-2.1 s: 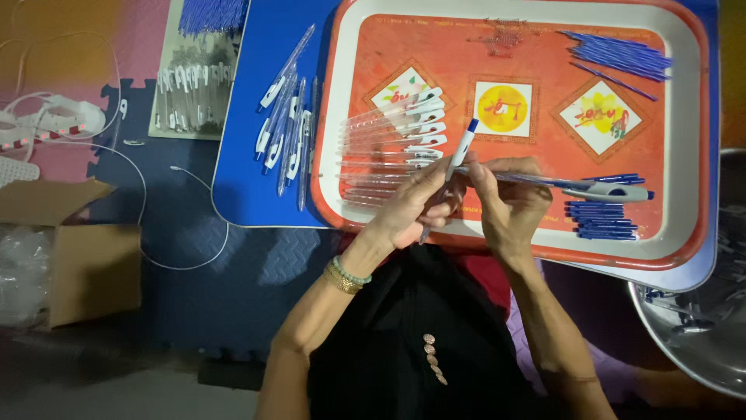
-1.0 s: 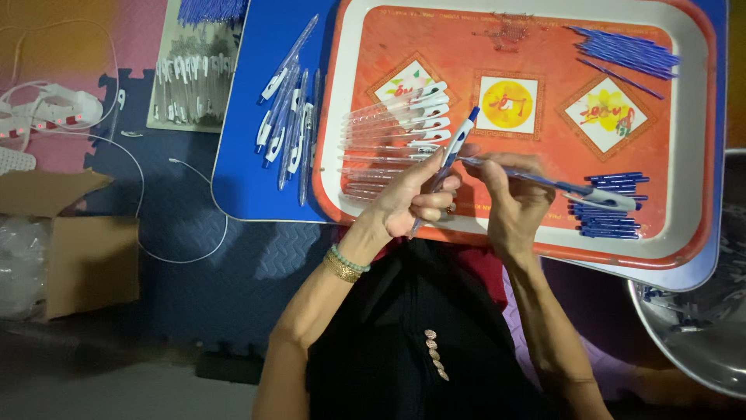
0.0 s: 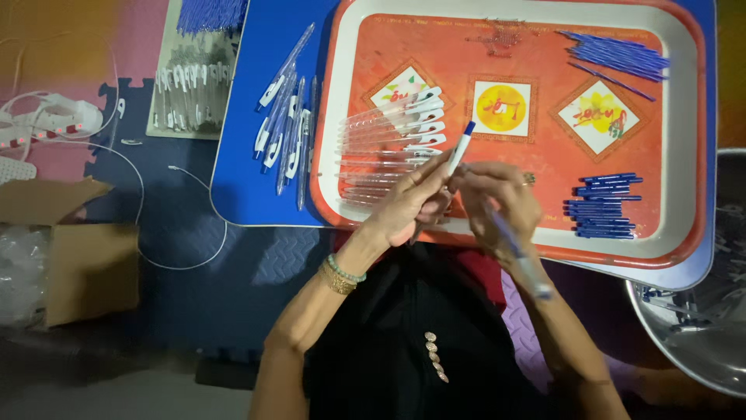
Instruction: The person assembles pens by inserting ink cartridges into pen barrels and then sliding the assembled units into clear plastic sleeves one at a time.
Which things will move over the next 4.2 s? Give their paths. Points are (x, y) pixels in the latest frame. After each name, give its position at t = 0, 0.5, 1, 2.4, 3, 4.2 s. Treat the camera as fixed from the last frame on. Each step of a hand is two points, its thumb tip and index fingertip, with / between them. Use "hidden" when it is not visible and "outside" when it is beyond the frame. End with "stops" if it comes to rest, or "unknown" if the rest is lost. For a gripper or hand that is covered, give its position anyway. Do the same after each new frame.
clear pen with white grip and blue button: (511, 243) (555, 187) (543, 198) (626, 74) (640, 159) (580, 137)
clear pen barrel with white clip: (446, 177) (445, 178) (447, 177) (447, 201) (450, 204) (502, 128)
blue pen plunger: (470, 128) (472, 126) (471, 127) (530, 145) (606, 184) hidden
left hand: (445, 169)/(460, 155) (444, 154)/(457, 170) (448, 164)/(459, 166) (464, 185)/(486, 169) (472, 195)/(490, 183) (533, 142)/(525, 154)
right hand: (458, 179)/(460, 180) (493, 168)/(506, 167) (474, 178)/(488, 176) (579, 110)/(558, 128) (627, 178)/(624, 183) (541, 149)/(518, 155)

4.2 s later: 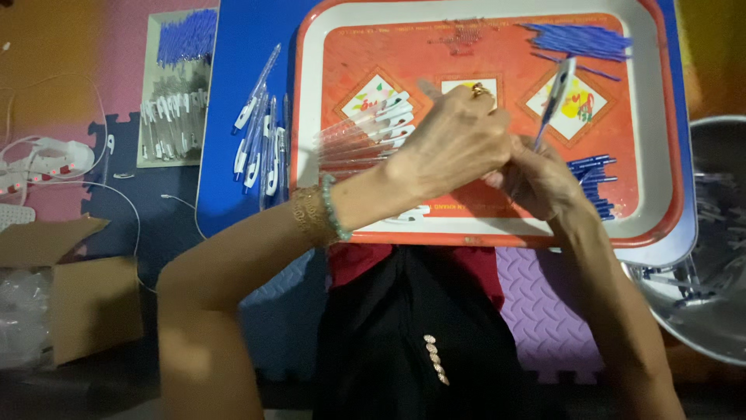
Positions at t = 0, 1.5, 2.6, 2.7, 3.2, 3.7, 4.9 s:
clear pen with white grip and blue button: (545, 121) (627, 112) (587, 107) (583, 103) (604, 75) (626, 80) (651, 107)
clear pen barrel with white clip: (460, 123) hidden (492, 102) (485, 99) (434, 43) (443, 72) (355, 108)
thin blue ink cartridge: hidden (549, 119) (530, 114) (526, 110) (567, 69) (572, 70) (564, 73)
left hand: (492, 133)/(486, 145) (452, 98)/(456, 100) (501, 116)/(492, 110) (496, 113)/(495, 109) (444, 90)/(436, 87) (425, 82)/(447, 65) (345, 113)/(367, 90)
right hand: (509, 138)/(489, 145) (581, 124)/(576, 138) (556, 123)/(551, 124) (564, 118)/(562, 116) (603, 77)/(598, 60) (605, 73)/(626, 110) (628, 112)/(611, 107)

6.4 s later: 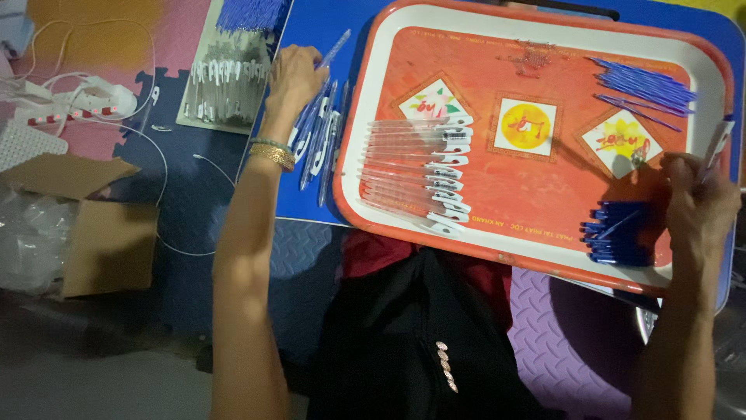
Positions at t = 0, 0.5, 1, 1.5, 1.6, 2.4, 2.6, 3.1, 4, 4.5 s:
clear pen with white grip and blue button: (708, 166) (724, 162) (571, 153) (631, 143) (620, 152) (606, 201) (597, 200) (590, 198) (590, 213) (543, 256)
clear pen barrel with white clip: (319, 68) (299, 28) (442, 132) (483, 164) (482, 182) (476, 183) (479, 185) (481, 191) (477, 199) (474, 199)
blue pen plunger: hidden hidden hidden hidden hidden (512, 123) (510, 123) (513, 133) (514, 140) (508, 144)
left hand: (328, 69)/(320, 63) (300, 50)/(301, 39) (468, 145)/(461, 125) (353, 95)/(457, 117) (383, 110)/(470, 143) (477, 185)/(492, 171) (482, 187)/(498, 170) (486, 196)/(501, 176) (483, 199)/(498, 181) (480, 202)/(493, 180)
right hand: (678, 162)/(664, 157) (691, 163)/(674, 153) (512, 165)/(504, 135) (574, 154)/(548, 153) (565, 162)/(545, 162) (534, 172)/(526, 180) (511, 176)/(522, 170) (501, 178)/(513, 175) (506, 186)/(516, 183) (486, 198)/(494, 198)

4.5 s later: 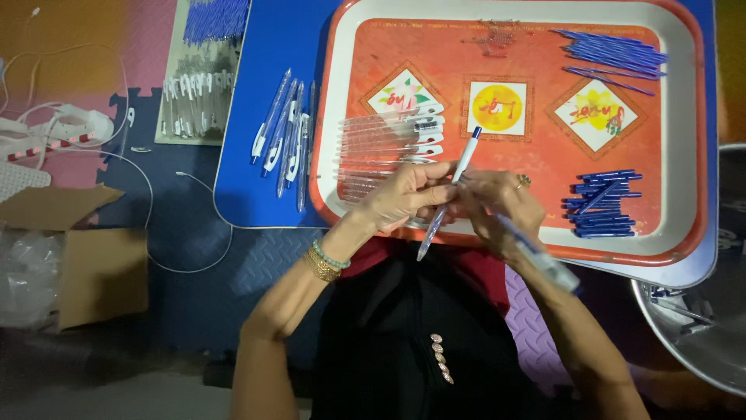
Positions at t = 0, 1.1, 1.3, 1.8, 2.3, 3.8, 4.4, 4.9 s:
clear pen with white grip and blue button: (525, 243) (632, 132) (628, 146) (550, 130) (606, 127) (575, 185) (573, 193) (645, 169)
clear pen barrel with white clip: (450, 192) (441, 205) (446, 203) (466, 140) (436, 97) (388, 100) (387, 113) (388, 112)
blue pen plunger: (477, 133) (585, 167) (597, 176) (614, 151) hidden hidden hidden hidden
thin blue ink cartridge: hidden hidden hidden hidden (536, 147) (615, 110) stops
left hand: (456, 194)/(469, 170) (452, 210)/(472, 180) (454, 206)/(472, 178) (516, 184)/(494, 163) (467, 114)/(455, 117) (415, 103)/(404, 107) (426, 128)/(424, 105) (285, 115)/(272, 93)
right hand: (463, 189)/(470, 189) (615, 141)/(608, 165) (626, 159)/(629, 175) (527, 155)/(505, 170) (578, 151)/(570, 152) (578, 193)/(571, 171) (580, 205)/(573, 181) (629, 180)/(610, 168)

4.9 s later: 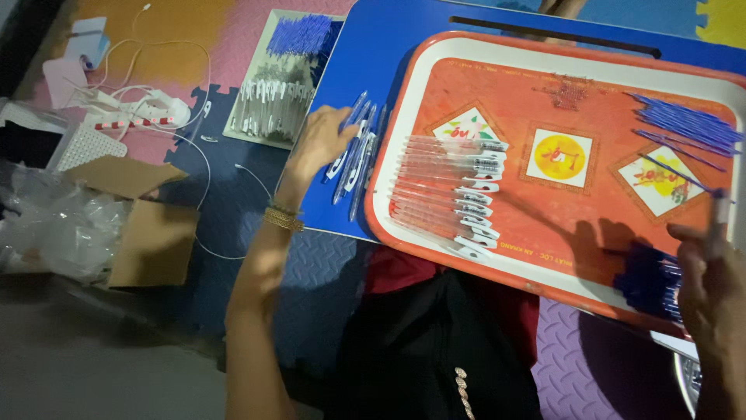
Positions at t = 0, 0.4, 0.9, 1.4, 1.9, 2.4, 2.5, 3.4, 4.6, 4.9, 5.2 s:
clear pen with white grip and blue button: (713, 239) (731, 259) (693, 212) (607, 166) (662, 194) (623, 229) (624, 230) (541, 270) (661, 178) (622, 160) (707, 161)
clear pen barrel with white clip: (344, 123) (347, 136) (394, 110) (491, 223) (497, 220) (500, 222) (503, 223) (493, 224) (497, 223) (499, 234) (488, 245)
blue pen plunger: hidden hidden (429, 168) (479, 170) (530, 171) (526, 172) (531, 173) (522, 170) (545, 181) (559, 194) (614, 192)
left hand: (355, 128)/(347, 107) (356, 132)/(352, 120) (399, 120)/(402, 111) (484, 225)/(492, 218) (500, 227)/(512, 211) (508, 233)/(516, 209) (511, 235)/(520, 210) (513, 229)/(518, 211) (510, 227)/(521, 205) (510, 240)/(526, 213) (504, 249)/(526, 214)
right hand: (694, 246)/(673, 232) (713, 245)/(669, 253) (621, 233)/(591, 220) (560, 189)/(534, 188) (616, 187)/(566, 185) (526, 210)/(534, 205) (522, 213)/(531, 207) (514, 220)/(508, 215) (598, 184)/(578, 167) (581, 173)/(568, 186) (660, 167)/(641, 176)

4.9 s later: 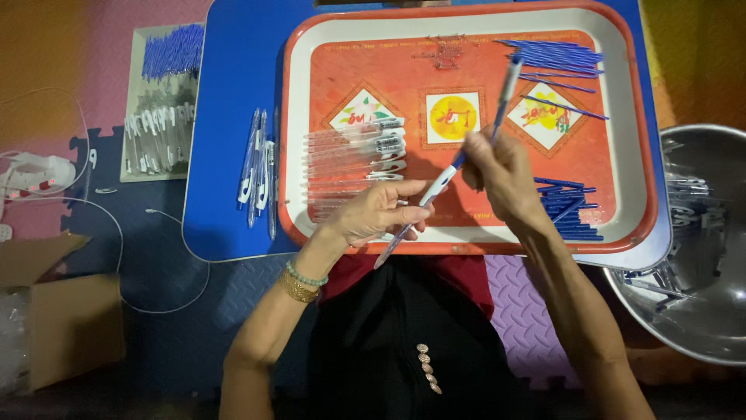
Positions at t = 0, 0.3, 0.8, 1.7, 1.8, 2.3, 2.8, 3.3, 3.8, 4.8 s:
clear pen with white grip and blue button: (501, 114) (570, 97) (584, 145) (523, 146) (537, 142) (556, 147) (608, 123) (580, 134) (596, 108) (560, 101)
clear pen barrel with white clip: (417, 213) (410, 228) (411, 230) (401, 126) (387, 123) (418, 131) (358, 100) (353, 129) stops
blue pen plunger: (459, 160) (504, 145) (552, 183) hidden hidden hidden hidden hidden hidden hidden
thin blue ink cartridge: hidden hidden hidden (471, 160) (472, 154) (482, 157) (535, 127) (513, 140) (549, 117) (549, 80)
left hand: (427, 217)/(437, 185) (422, 228)/(436, 187) (424, 230)/(440, 188) (433, 150)/(433, 139) (410, 137)/(421, 136) (437, 141)/(448, 126) (383, 104)/(382, 104) (429, 118)/(434, 95) (437, 89)/(439, 100) (251, 150)/(241, 138)
right hand: (471, 136)/(464, 150) (534, 113)/(523, 124) (569, 156)/(584, 164) (485, 163)/(474, 166) (497, 161)/(487, 163) (518, 157)/(509, 171) (569, 133)/(563, 150) (547, 145)/(543, 157) (584, 113)/(587, 135) (551, 102)/(555, 110)

